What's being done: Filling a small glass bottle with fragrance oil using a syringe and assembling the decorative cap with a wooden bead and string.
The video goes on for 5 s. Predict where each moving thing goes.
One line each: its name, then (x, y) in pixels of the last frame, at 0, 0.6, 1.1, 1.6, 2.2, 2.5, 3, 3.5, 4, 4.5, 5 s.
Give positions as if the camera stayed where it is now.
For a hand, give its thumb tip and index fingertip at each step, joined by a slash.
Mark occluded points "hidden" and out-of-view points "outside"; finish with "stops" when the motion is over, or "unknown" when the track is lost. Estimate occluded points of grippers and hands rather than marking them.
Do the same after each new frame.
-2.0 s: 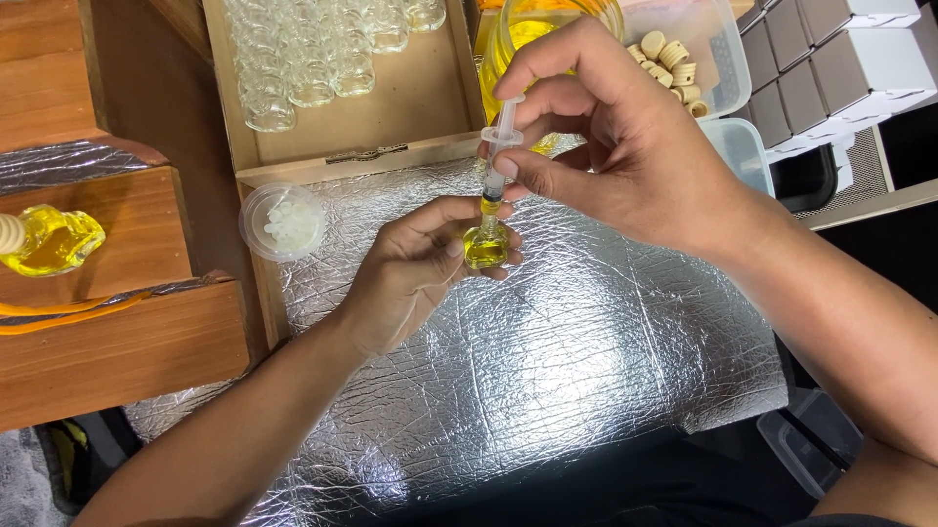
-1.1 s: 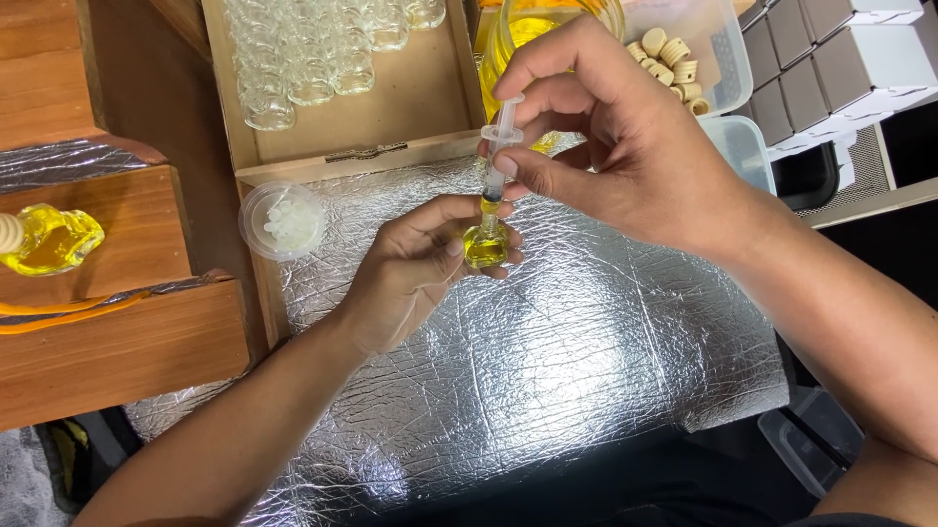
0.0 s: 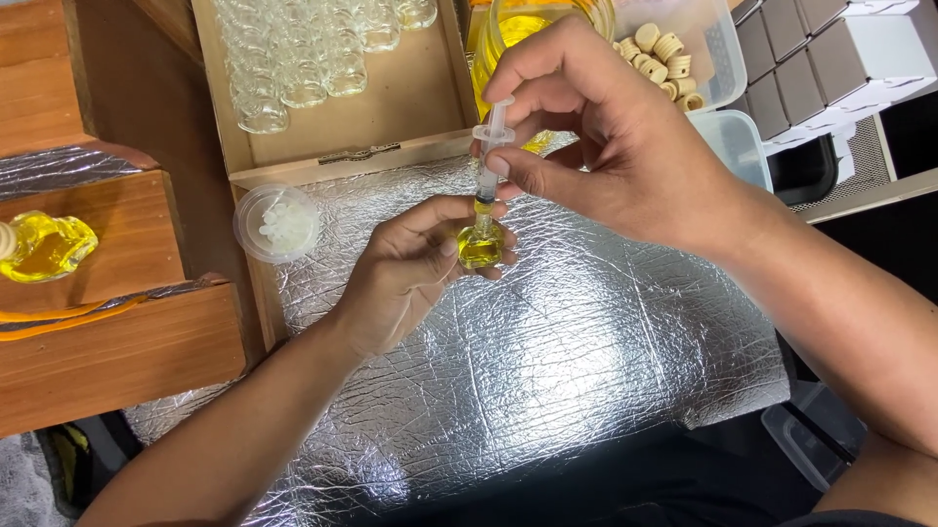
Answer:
clear plastic syringe: (491, 158) (491, 158) (492, 159) (491, 160) (491, 164) (491, 165) (489, 168) (489, 170) (487, 173) stops
right hand: (498, 166)/(503, 101) (498, 165)/(505, 104) (499, 162)/(505, 105) (499, 164)/(504, 108) (500, 164)/(504, 110) (499, 164)/(504, 114) (498, 166)/(502, 117) (498, 163)/(501, 120) (497, 168)/(500, 124) stops

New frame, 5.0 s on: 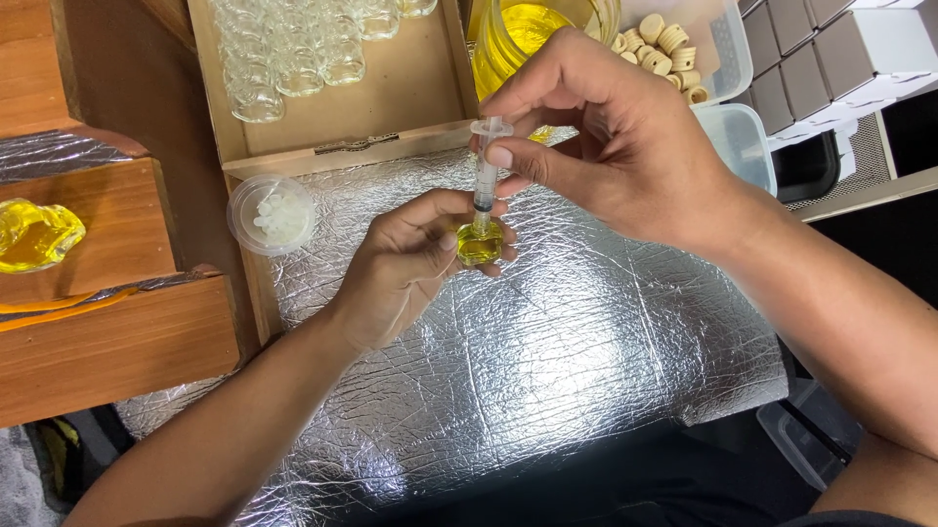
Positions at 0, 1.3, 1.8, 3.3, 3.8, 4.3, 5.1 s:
small glass bottle: (479, 242) (487, 235) (485, 234) (477, 339) (483, 338) (481, 321) (485, 249)
clear plastic syringe: (487, 168) (726, 157) hidden hidden hidden hidden hidden
left hand: (464, 245)/(490, 216) (459, 229)/(495, 211) (457, 231)/(492, 212) (449, 347)/(505, 310) (454, 345)/(517, 309) (453, 325)/(507, 299) (460, 258)/(491, 224)
right hand: (495, 160)/(497, 117) (743, 146)/(788, 109) (700, 171)/(751, 146) (277, 228)/(302, 215) (271, 238)/(301, 221) (278, 199)/(300, 177) (513, 219)/(493, 214)

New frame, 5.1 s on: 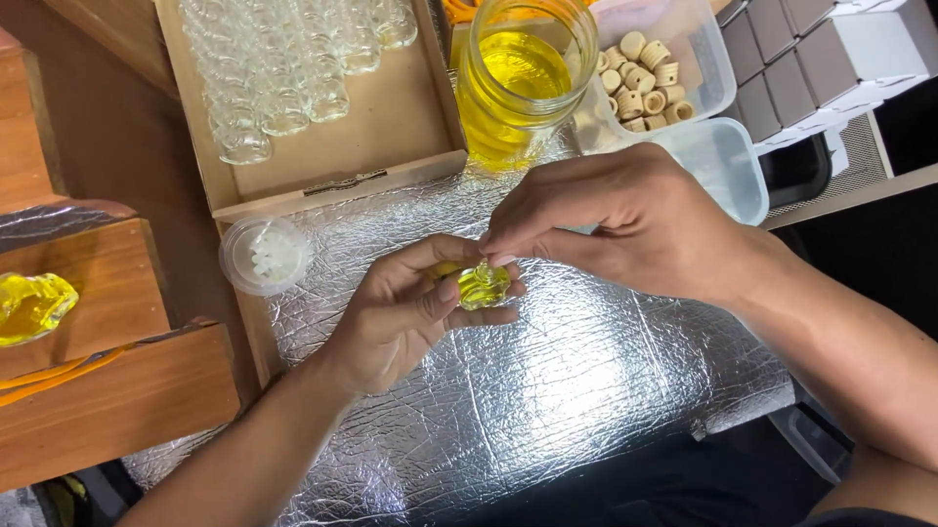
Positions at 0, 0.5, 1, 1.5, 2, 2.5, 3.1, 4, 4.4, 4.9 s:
small glass bottle: (482, 284) (459, 261) (467, 259) (462, 249) (461, 252) (460, 249) (462, 249) (488, 256) (501, 235) (492, 238)
small translucent plastic stopper: (485, 252) (454, 232) (467, 234) (460, 226) (458, 229) (460, 224) (461, 226) hidden hidden hidden
left hand: (458, 295)/(487, 258) (439, 266)/(462, 237) (443, 259)/(475, 234) (441, 247)/(474, 219) (441, 246)/(472, 220) (443, 245)/(473, 214) (443, 245)/(477, 214) (435, 232)/(469, 210) (454, 277)/(461, 256) outside
right hand: (508, 259)/(487, 256) (489, 292)/(458, 238) (450, 278)/(468, 215) (446, 275)/(456, 209) (444, 281)/(451, 215) (439, 276)/(460, 214) (440, 274)/(457, 209) (458, 278)/(495, 213) (480, 256)/(516, 190) (466, 275)/(494, 197)

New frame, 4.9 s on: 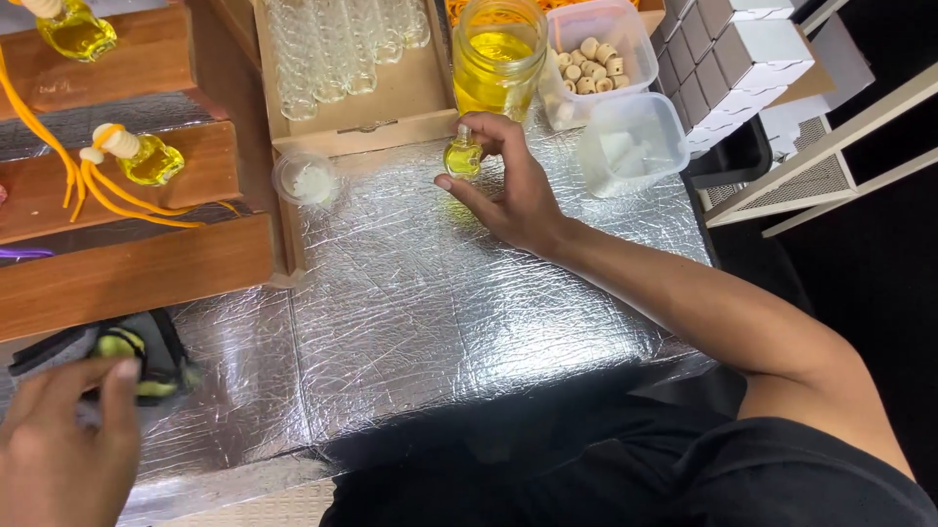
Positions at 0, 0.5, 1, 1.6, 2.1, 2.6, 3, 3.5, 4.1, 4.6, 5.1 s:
small glass bottle: (463, 155) (453, 159) (514, 115) (458, 219) (463, 185) (452, 191) (452, 186) (449, 182) (456, 171) (455, 201) (447, 200)
dark gray and green cloth: (103, 369) (290, 359) (448, 231) (443, 241) (457, 202) stops
left hand: (119, 364)/(116, 357) (326, 425)/(331, 383) (485, 244)/(510, 204) (410, 203)/(421, 168) (414, 178)/(406, 168) (407, 181)/(401, 189) (400, 193)/(429, 189) (417, 205)/(462, 193) (399, 187)/(446, 177) (436, 196)/(436, 176) (423, 195)/(428, 189)
right hand: (444, 184)/(465, 124) (436, 190)/(453, 129) (488, 139)/(520, 84) (456, 250)/(446, 208) (461, 218)/(447, 166) (448, 216)/(436, 164) (453, 207)/(447, 159) (453, 206)/(446, 155) (458, 194)/(450, 143) (458, 216)/(453, 182) (447, 219)/(452, 185)

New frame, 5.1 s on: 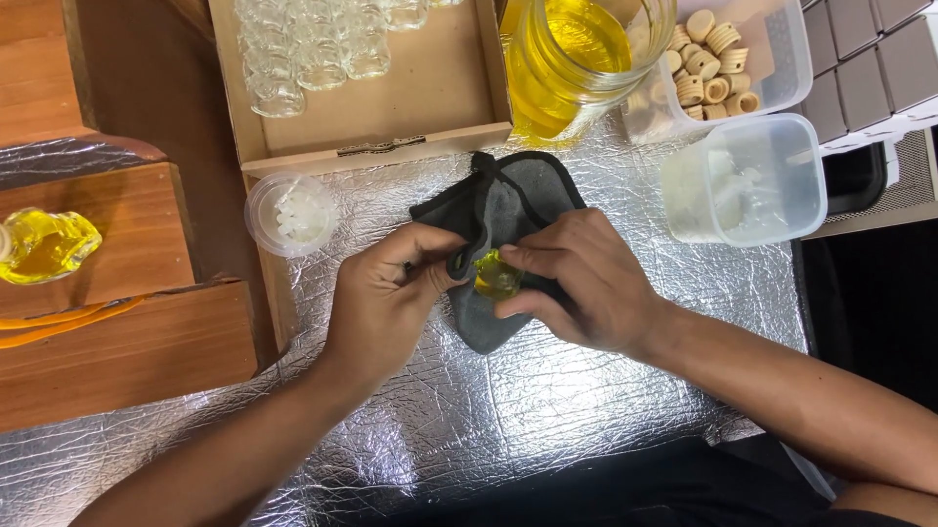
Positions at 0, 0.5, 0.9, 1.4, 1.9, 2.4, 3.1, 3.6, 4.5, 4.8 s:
small glass bottle: (497, 274) (497, 271) (493, 276) (492, 272) (516, 253) (493, 260) (485, 269) (492, 268) (501, 276) (485, 266)
left hand: (464, 263)/(470, 253) (464, 266)/(472, 255) (460, 262)/(471, 259) (456, 259)/(463, 255) (462, 256)/(481, 241) (472, 279)/(495, 244) (485, 292)/(488, 250) (477, 280)/(475, 256) (498, 305)/(499, 254) (486, 287)/(479, 247)
right hand: (495, 299)/(505, 253) (496, 298)/(502, 250) (495, 285)/(487, 257) (482, 293)/(497, 247) (538, 262)/(522, 228) (511, 263)/(511, 252) (498, 286)/(496, 231) (519, 271)/(498, 249) (526, 283)/(525, 273) (508, 303)/(497, 262)

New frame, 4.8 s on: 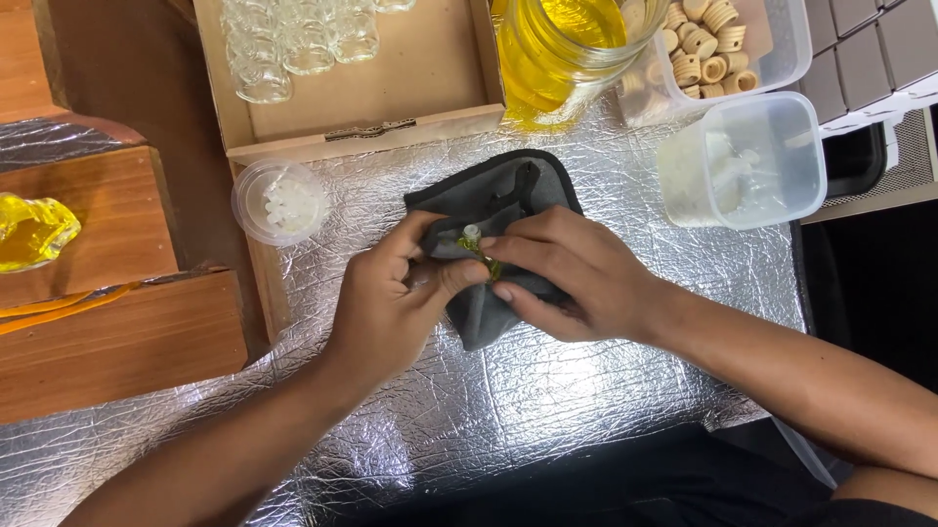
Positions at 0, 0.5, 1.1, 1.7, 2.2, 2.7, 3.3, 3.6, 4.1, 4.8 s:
small glass bottle: (481, 253) (501, 243) (495, 279) (494, 270) (515, 173) (483, 168) (489, 160) stops
dark gray and green cloth: (492, 243) (485, 241) (488, 242) (483, 246) (519, 339) (520, 344) (525, 348) (539, 350) (544, 351) (274, 472)
left hand: (482, 274)/(475, 234) (423, 223)/(467, 233) (467, 256)/(484, 231) (432, 241)/(450, 228) (490, 296)/(488, 302) (517, 351)/(507, 307) (497, 315)/(511, 292) (516, 322)/(504, 281) (549, 390)/(590, 328) (304, 512)/(310, 447)
right hand: (505, 291)/(493, 248) (516, 270)/(519, 214) (491, 299)/(484, 250) (488, 293)/(497, 225) (482, 210)/(510, 148) (528, 183)/(483, 151) (531, 343)/(563, 321) (557, 336)/(599, 345) (682, 208)/(709, 227) (716, 58)/(690, 70)

